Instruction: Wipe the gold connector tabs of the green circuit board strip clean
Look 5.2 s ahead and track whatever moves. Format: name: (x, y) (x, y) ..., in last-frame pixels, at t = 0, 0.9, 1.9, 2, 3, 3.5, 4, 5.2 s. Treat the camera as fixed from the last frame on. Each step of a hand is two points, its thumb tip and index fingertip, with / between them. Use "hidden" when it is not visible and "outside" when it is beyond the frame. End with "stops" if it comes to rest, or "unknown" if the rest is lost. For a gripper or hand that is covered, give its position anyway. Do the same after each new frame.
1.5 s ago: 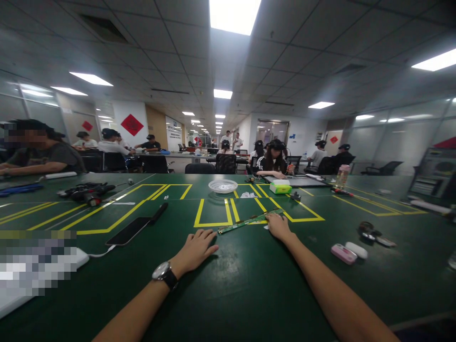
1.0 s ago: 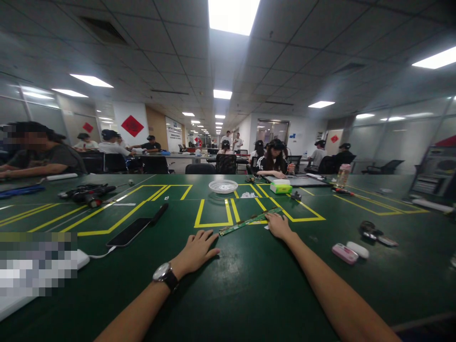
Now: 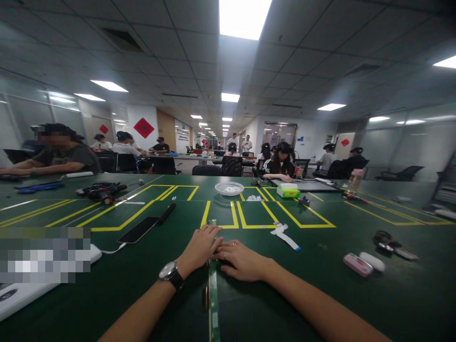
white flat ribbon cable: (284, 237) (266, 235) (237, 255) (237, 255) (231, 254) stops
left hand: (222, 238)/(223, 230) (225, 254)/(220, 238) (224, 254)/(223, 237) (224, 254)/(223, 238) (225, 254)/(223, 238) (224, 254)/(223, 237) (223, 255)/(223, 239) (219, 233)/(222, 223)
right hand: (223, 269)/(214, 261) (265, 227)/(264, 229) (238, 249)/(229, 246) (237, 249)/(229, 247) (230, 251)/(223, 246) (230, 251)/(222, 245) (231, 249)/(219, 245) (231, 249)/(215, 245)

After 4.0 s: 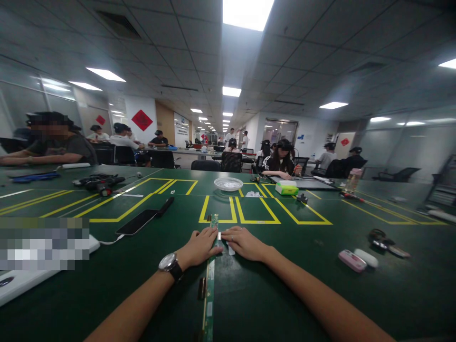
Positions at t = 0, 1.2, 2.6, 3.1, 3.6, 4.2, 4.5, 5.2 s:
green circuit board strip: (211, 270) (211, 264) (263, 214) (263, 214) (253, 214) (201, 260) (198, 263) (201, 265)
white flat ribbon cable: (230, 248) (231, 249) (273, 233) (274, 232) (274, 232) (274, 232) (274, 232) (265, 232)
left hand: (221, 248)/(222, 233) (218, 227)/(221, 217) (224, 238)/(226, 228) (225, 241)/(227, 228) (227, 238)/(230, 227) (215, 238)/(220, 231) (214, 239)/(220, 232) (212, 240)/(215, 227)
right hand: (229, 243)/(217, 239) (229, 243)/(214, 238) (272, 219)/(272, 217) (270, 219)/(270, 216) (255, 220)/(257, 220) (216, 266)/(209, 253) (220, 270)/(207, 267) (263, 223)/(264, 221)

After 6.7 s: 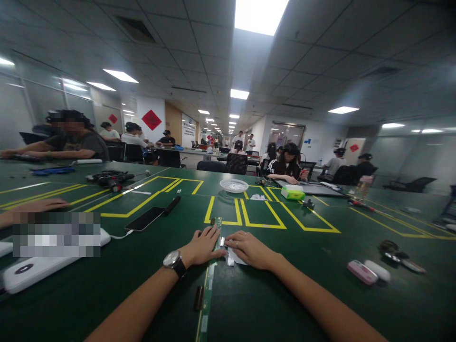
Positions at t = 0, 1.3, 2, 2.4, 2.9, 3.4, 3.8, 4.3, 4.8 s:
green circuit board strip: (209, 272) (215, 270) (256, 223) (258, 221) (258, 220) (243, 231) (224, 271) (221, 268) (218, 272)
white flat ribbon cable: (233, 256) (249, 260) (284, 244) (288, 237) (288, 237) (288, 237) (288, 237) (277, 236) (242, 252)
left hand: (226, 251)/(222, 231) (231, 249)/(229, 224) (228, 239)/(229, 221) (229, 245)/(231, 225) (230, 246)/(232, 230) (229, 237)/(232, 226) (227, 254)/(232, 235) (226, 252)/(226, 234) (225, 255)/(227, 235)
right hand: (235, 250)/(223, 245) (238, 246)/(227, 244) (273, 226)/(268, 224) (277, 227)/(271, 222) (277, 225)/(271, 224) (257, 235)/(247, 229) (240, 257)/(226, 256) (276, 228)/(276, 229) (241, 245)/(235, 244)

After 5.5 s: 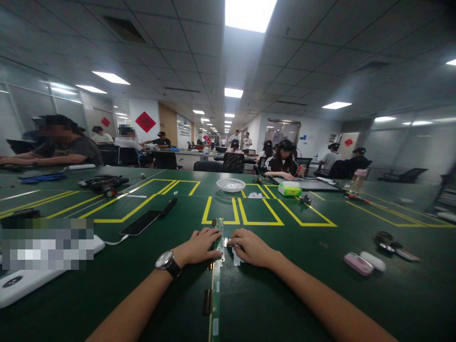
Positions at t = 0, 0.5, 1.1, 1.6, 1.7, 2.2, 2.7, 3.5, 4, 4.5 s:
green circuit board strip: (217, 272) (217, 272) (217, 272) (217, 272) (217, 273) (216, 272) (216, 271) (246, 226) (259, 219) (250, 230)
white flat ribbon cable: (236, 256) (238, 255) (236, 255) (235, 255) (236, 255) (238, 255) (238, 254) (271, 239) (281, 238) (288, 246)
left hand: (222, 254)/(224, 234) (222, 254)/(226, 235) (223, 254)/(225, 235) (222, 254)/(225, 235) (222, 254)/(226, 235) (222, 254)/(227, 236) (221, 254)/(227, 236) (221, 244)/(225, 225) (223, 250)/(227, 230) (225, 238)/(228, 224)
right hand: (237, 248)/(228, 246) (236, 247)/(226, 246) (236, 247)/(227, 245) (236, 249)/(226, 247) (236, 248)/(226, 246) (238, 246)/(223, 246) (241, 245)/(227, 246) (267, 226)/(261, 225) (279, 225)/(274, 219) (269, 226)/(265, 228)

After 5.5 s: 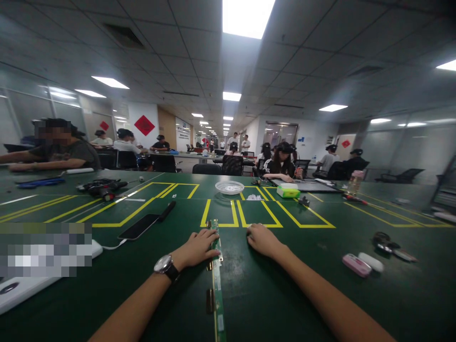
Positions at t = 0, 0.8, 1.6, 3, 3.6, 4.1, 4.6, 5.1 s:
green circuit board strip: (217, 274) (216, 275) (215, 276) (213, 275) (264, 222) (263, 221) (263, 221) (226, 252)
white flat ribbon cable: hidden (231, 257) (231, 256) (231, 259) (278, 232) (281, 234) stops
left hand: (220, 253)/(222, 238) (218, 254)/(221, 237) (218, 253)/(222, 237) (218, 240)/(219, 221) (220, 246)/(224, 229) (222, 253)/(228, 238) (222, 253)/(228, 240) (219, 240)/(223, 229)
right hand: (250, 237)/(249, 238) (231, 251)/(226, 249) (235, 250)/(220, 248) (232, 252)/(215, 249) (284, 225)/(278, 223) (279, 226)/(276, 221) (280, 226)/(275, 222) (248, 243)/(235, 235)

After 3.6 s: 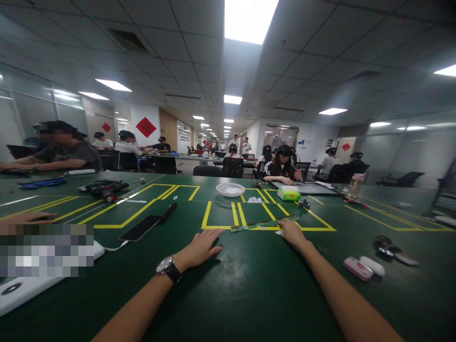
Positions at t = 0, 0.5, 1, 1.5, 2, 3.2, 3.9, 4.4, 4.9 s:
green circuit board strip: (265, 224) (264, 223) (264, 223) (227, 255) (208, 276) (208, 280) (206, 281) (204, 277) (208, 272)
white flat ribbon cable: (280, 234) (283, 236) (283, 236) (283, 236) (283, 236) (229, 264) (232, 262) (234, 261) (229, 262)
left hand: (221, 248)/(225, 231) (223, 255)/(229, 240) (223, 255)/(229, 242) (220, 241)/(225, 231) (217, 259)/(221, 243) (218, 257)/(220, 243) (216, 257)/(221, 241) (215, 258)/(220, 241) (215, 235)/(216, 223)
right hand: (284, 227)/(279, 225) (280, 228)/(276, 224) (281, 228)/(276, 224) (249, 245)/(236, 237) (244, 239)/(236, 235) (230, 257)/(221, 254) (233, 252)/(217, 253) (234, 253)/(216, 254) (229, 252)/(212, 247)

